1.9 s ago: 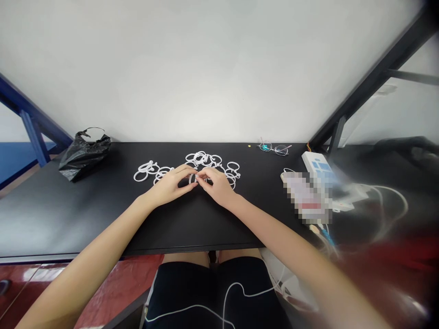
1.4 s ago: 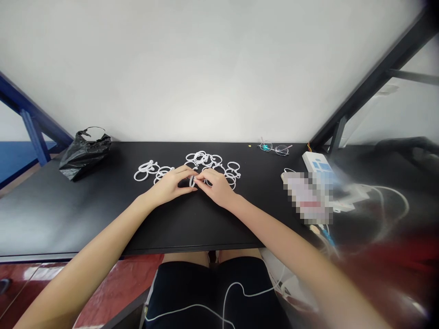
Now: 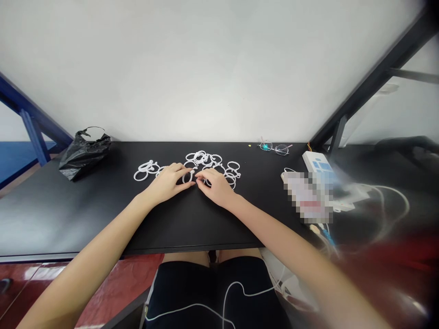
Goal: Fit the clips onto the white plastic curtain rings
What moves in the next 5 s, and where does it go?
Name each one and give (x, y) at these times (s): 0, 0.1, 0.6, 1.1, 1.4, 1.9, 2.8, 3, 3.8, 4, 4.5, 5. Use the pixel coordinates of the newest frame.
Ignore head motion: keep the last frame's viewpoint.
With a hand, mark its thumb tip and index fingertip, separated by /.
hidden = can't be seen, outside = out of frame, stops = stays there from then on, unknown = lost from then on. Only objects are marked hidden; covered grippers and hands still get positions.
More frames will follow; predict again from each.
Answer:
white plastic curtain ring: (188, 178) (184, 176) (178, 175) (177, 175) (176, 175) hidden hidden hidden hidden hidden hidden hidden
white plastic curtain ring: (190, 165) (190, 165) (190, 165) (190, 165) (190, 165) (190, 167) (187, 171) (187, 170) (191, 171) (187, 179) (186, 177) (186, 183)
left hand: (194, 182)/(194, 172) (193, 180)/(191, 172) (188, 177)/(184, 171) (185, 175)/(185, 172) (184, 175)/(186, 168) (186, 176)/(188, 172) (188, 175)/(187, 177) (188, 174)/(187, 176) (190, 167)/(188, 172) (194, 171)/(189, 178) (192, 168)/(194, 171) (192, 178)/(195, 184)

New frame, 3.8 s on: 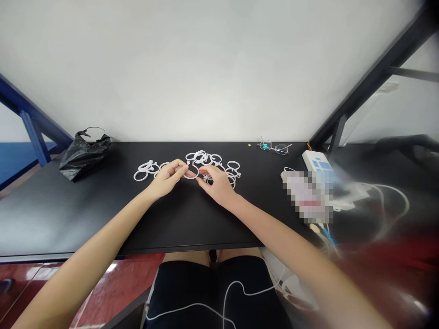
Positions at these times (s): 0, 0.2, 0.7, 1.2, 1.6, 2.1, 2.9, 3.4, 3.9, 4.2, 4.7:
white plastic curtain ring: (191, 171) (187, 178) (186, 177) (186, 183) (187, 187) (187, 187) (190, 179) (191, 181) (189, 181) (176, 174) (174, 177)
left hand: (190, 167)/(188, 172) (194, 170)/(189, 178) (192, 168)/(194, 171) (193, 178)/(195, 184) (194, 182)/(191, 187) (194, 184)/(189, 188) (192, 185)/(198, 174) (199, 187)/(198, 181) (199, 186)/(196, 181) (185, 169)/(184, 165) (175, 167)/(174, 163)
right hand: (199, 178)/(197, 173) (198, 178)/(197, 178) (201, 176)/(196, 172) (198, 179)/(193, 173) (192, 187)/(191, 184) (191, 187)/(189, 185) (198, 177)/(197, 180) (195, 180)/(194, 183) (195, 180)/(195, 184) (200, 175)/(197, 177) (203, 174)/(200, 177)

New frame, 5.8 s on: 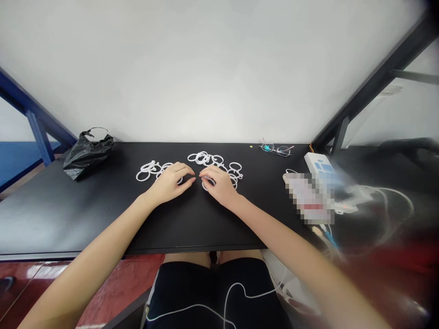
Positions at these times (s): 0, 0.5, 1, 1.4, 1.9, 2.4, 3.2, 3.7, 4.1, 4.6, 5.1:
white plastic curtain ring: (208, 183) (204, 184) (201, 182) (198, 182) (193, 183) (192, 182) (194, 183) (196, 181) (196, 183) (195, 183) (185, 172)
left hand: (194, 180)/(196, 177) (199, 186)/(198, 189) (198, 182)/(197, 183) (195, 178)/(198, 179) (194, 178)/(198, 178) (194, 177)/(199, 178) (193, 177)/(197, 176) (193, 184)/(202, 177) (199, 192)/(202, 179) (199, 192)/(202, 181) (193, 177)/(192, 168)
right hand: (205, 177)/(199, 179) (201, 180)/(197, 182) (201, 180)/(200, 183) (199, 180)/(199, 182) (198, 181)/(198, 182) (200, 180)/(199, 177) (197, 186)/(195, 180) (200, 180)/(198, 183) (199, 180)/(196, 182) (198, 179)/(197, 183) (208, 172)/(206, 175)

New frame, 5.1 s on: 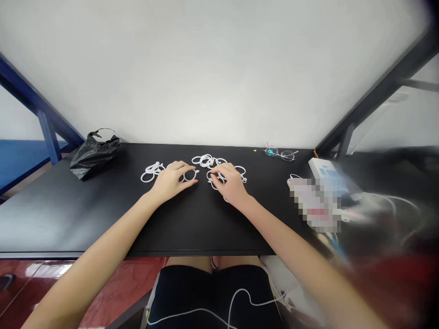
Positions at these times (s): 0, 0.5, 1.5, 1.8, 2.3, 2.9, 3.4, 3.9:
white plastic curtain ring: (190, 175) (182, 174) (180, 173) hidden hidden hidden hidden hidden
white plastic curtain ring: (213, 175) (213, 176) (210, 181) (202, 178) (195, 177) (194, 178) (194, 181) (194, 182)
left hand: (198, 180)/(197, 170) (189, 176)/(186, 169) (205, 189)/(207, 189) (199, 176)/(201, 184) (196, 169)/(199, 173) (198, 178)/(200, 177) stops
right hand: (213, 175)/(211, 178) (217, 181)/(212, 183) (212, 179)/(209, 177) (208, 180)/(203, 173) (204, 183)/(199, 178) (201, 186)/(196, 185) stops

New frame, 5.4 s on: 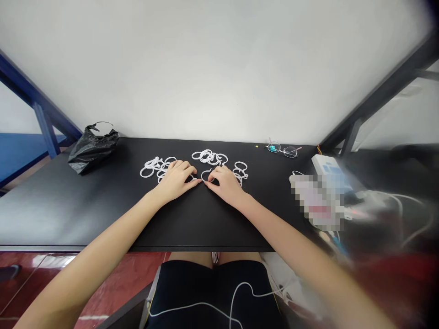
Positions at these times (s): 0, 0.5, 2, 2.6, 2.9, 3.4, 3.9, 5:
white plastic curtain ring: (207, 175) (205, 170) (200, 172) (200, 173) (200, 173) (201, 171) (207, 175) (192, 163)
left hand: (201, 180)/(197, 176) (201, 178)/(203, 166) (200, 176)/(203, 166) (199, 176)/(202, 170) (199, 176)/(202, 171) (199, 175)/(201, 169) (201, 178)/(202, 177) (190, 169)/(187, 174)
right hand: (206, 182)/(209, 184) (205, 177)/(205, 181) (202, 180)/(201, 182) (202, 180)/(201, 184) (201, 181)/(201, 184) (204, 177)/(205, 181) (202, 181)/(200, 164) (208, 180)/(209, 170)

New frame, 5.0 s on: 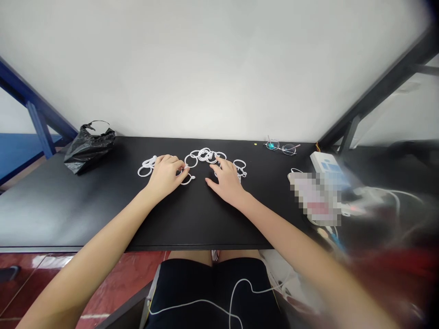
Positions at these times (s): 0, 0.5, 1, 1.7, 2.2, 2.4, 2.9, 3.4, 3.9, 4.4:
left hand: (189, 168)/(185, 173) (187, 169)/(182, 175) (188, 169)/(182, 175) (189, 169)/(184, 174) (192, 168)/(188, 174) (194, 170)/(192, 173) (207, 185)/(209, 172) (206, 186)/(207, 173) (205, 185)/(206, 173) (205, 184)/(203, 176)
right hand: (207, 178)/(207, 168) (213, 176)/(206, 175) (212, 176)/(207, 174) (210, 173)/(206, 175) (213, 178)/(203, 177) (213, 175)/(203, 175) (203, 177)/(200, 184) (203, 177)/(203, 183) (203, 177)/(200, 176) (200, 179)/(198, 180)

